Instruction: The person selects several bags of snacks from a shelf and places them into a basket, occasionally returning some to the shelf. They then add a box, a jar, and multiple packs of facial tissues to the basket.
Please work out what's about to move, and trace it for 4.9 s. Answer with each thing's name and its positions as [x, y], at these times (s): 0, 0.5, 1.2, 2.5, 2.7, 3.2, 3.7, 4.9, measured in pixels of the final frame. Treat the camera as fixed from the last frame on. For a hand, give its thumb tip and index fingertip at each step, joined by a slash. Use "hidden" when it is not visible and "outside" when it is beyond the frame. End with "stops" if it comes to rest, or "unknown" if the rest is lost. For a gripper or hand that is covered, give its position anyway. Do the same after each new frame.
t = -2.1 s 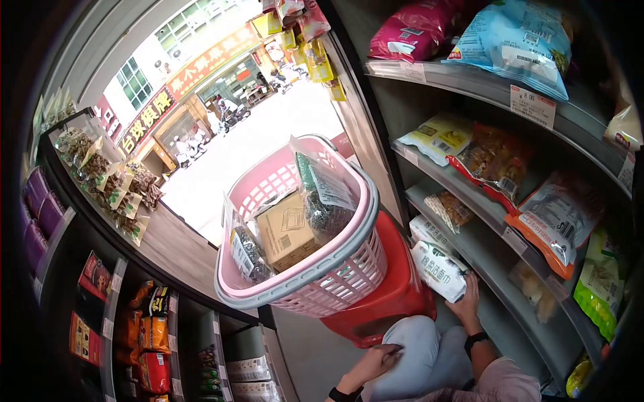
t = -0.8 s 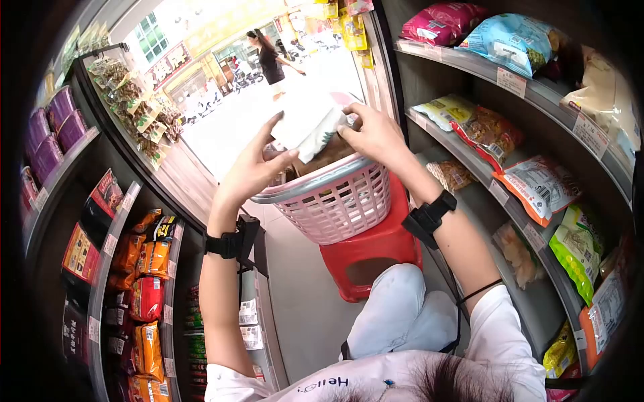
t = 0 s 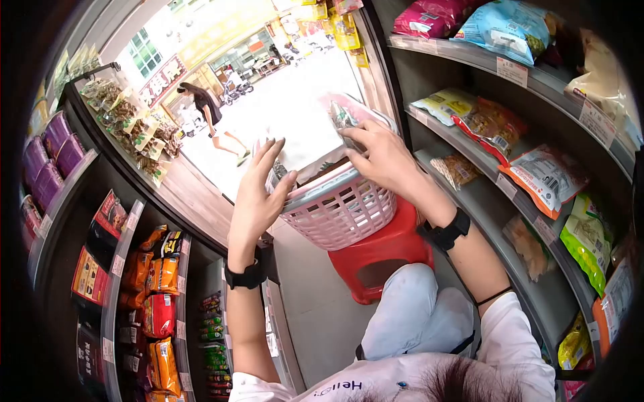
white facial tissue pack with green leaf print: [435, 199] [435, 199] [433, 198] [454, 255] [452, 245] [414, 117] [365, 102] [360, 105]
left hand: [291, 175]/[279, 142] [398, 312]/[402, 298] [384, 306]/[384, 296] [389, 309]/[390, 295] [408, 304]/[410, 270] [408, 201]/[357, 124] [356, 103]/[328, 72] [359, 111]/[352, 66]
right hand: [354, 151]/[346, 133] [458, 299]/[466, 283] [442, 219]/[442, 215] [463, 283]/[479, 257] [461, 281]/[484, 248] [473, 123]/[426, 116] [379, 78]/[362, 83] [376, 98]/[389, 77]

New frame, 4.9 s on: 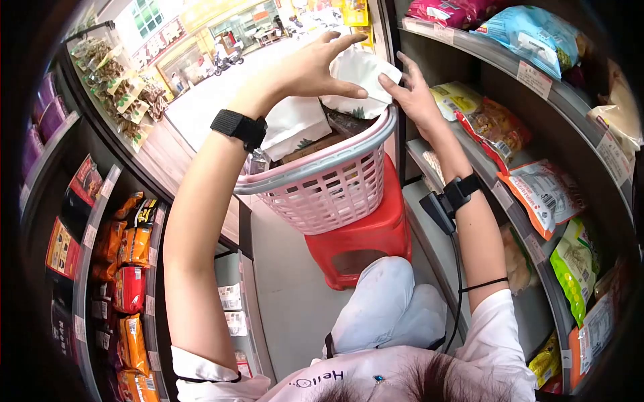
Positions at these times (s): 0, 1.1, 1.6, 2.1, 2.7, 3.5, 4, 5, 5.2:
white facial tissue pack with green leaf print: hidden hidden hidden [464, 266] [461, 258] [369, 277] [159, 111] [266, 58] [266, 58]
left hand: [359, 88]/[359, 38] [372, 287]/[374, 279] [372, 284]/[375, 275] [376, 291]/[379, 280] [376, 302]/[380, 289] [320, 311]/[296, 226] [121, 185]/[81, 164] [266, 87]/[264, 14] [263, 84]/[259, 17]
right hand: [379, 78]/[396, 58] [470, 242]/[469, 232] [474, 240]/[471, 232] [474, 289]/[479, 286] [456, 285]/[479, 268] [430, 315]/[428, 250] [407, 271]/[412, 224] [413, 263]/[412, 245] [414, 264]/[413, 246]

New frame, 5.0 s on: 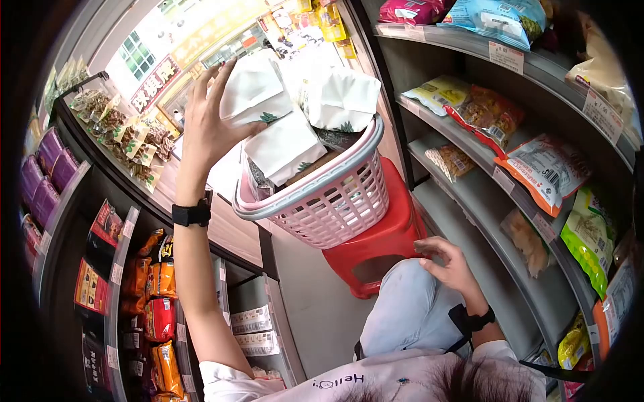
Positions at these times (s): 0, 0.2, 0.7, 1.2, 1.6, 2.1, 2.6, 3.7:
white facial tissue pack with green leaf print: hidden hidden hidden hidden hidden [487, 264] [448, 270] [106, 74]
left hand: [255, 122]/[237, 58] [251, 121]/[233, 64] [394, 312]/[397, 297] [390, 304]/[392, 294] [387, 296]/[389, 287] [391, 307]/[395, 296] [400, 316]/[398, 286] [65, 118]/[76, 105]
right hand: [422, 262]/[419, 244] [424, 262]/[421, 246] [490, 258]/[492, 253] [492, 229]/[485, 222] [491, 237]/[486, 238] [486, 282]/[503, 262] [459, 301]/[476, 262] [408, 291]/[406, 273]

